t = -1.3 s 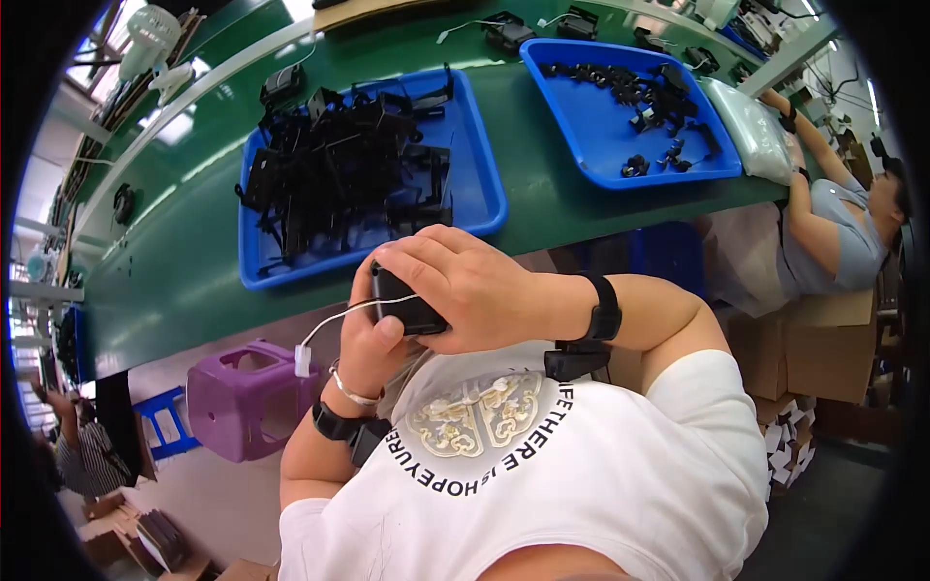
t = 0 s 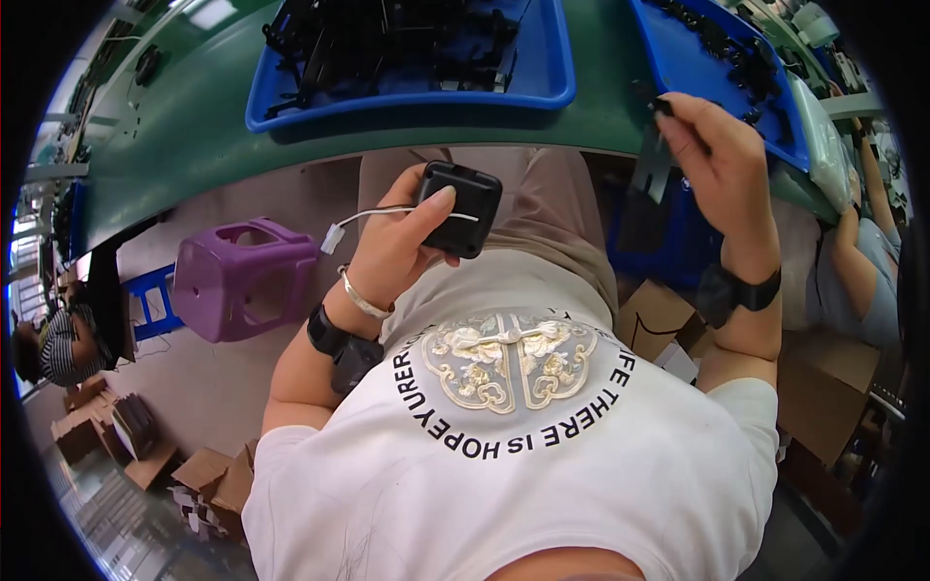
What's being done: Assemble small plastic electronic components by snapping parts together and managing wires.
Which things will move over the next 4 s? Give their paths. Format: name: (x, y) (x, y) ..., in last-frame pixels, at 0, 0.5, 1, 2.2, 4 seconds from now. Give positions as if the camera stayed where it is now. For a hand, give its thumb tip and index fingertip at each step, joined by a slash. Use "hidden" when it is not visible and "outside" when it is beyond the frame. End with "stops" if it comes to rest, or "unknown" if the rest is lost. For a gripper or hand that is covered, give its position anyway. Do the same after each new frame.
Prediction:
black square housing with white wire: (458, 208) (468, 212) (458, 187) (465, 209) (460, 213)
black slotted mounting bracket: (648, 177) (517, 241) (500, 226) (492, 259) (474, 261)
left hand: (440, 194)/(453, 176) (465, 194)/(464, 179) (475, 213)/(446, 156) (475, 244)/(452, 171) (467, 222)/(463, 175)
right hand: (668, 119)/(664, 101) (533, 203)/(522, 191) (524, 188)/(513, 170) (499, 215)/(491, 207) (736, 88)/(741, 88)

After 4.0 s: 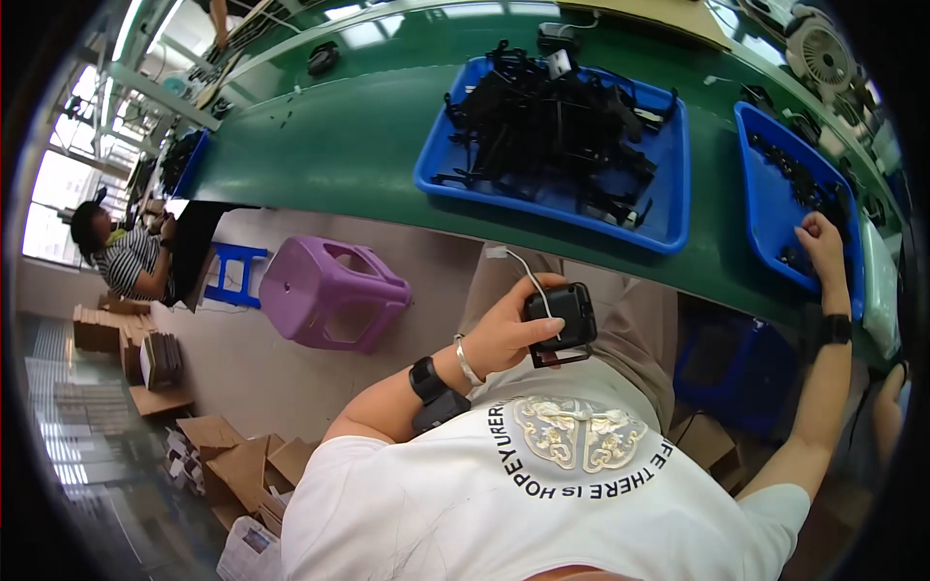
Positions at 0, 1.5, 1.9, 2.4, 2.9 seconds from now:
black slotted mounting bracket: (561, 357) (562, 363) (565, 367) (571, 366) (576, 370)
left hand: (565, 326)/(570, 286) (562, 332)/(562, 278) (565, 341)/(566, 284) (572, 350)/(574, 288) (580, 347)/(579, 292)
right hand: (805, 231)/(810, 231) (608, 338)/(615, 311) (603, 339)/(611, 315) (602, 335)/(616, 325) (616, 319)/(615, 315)

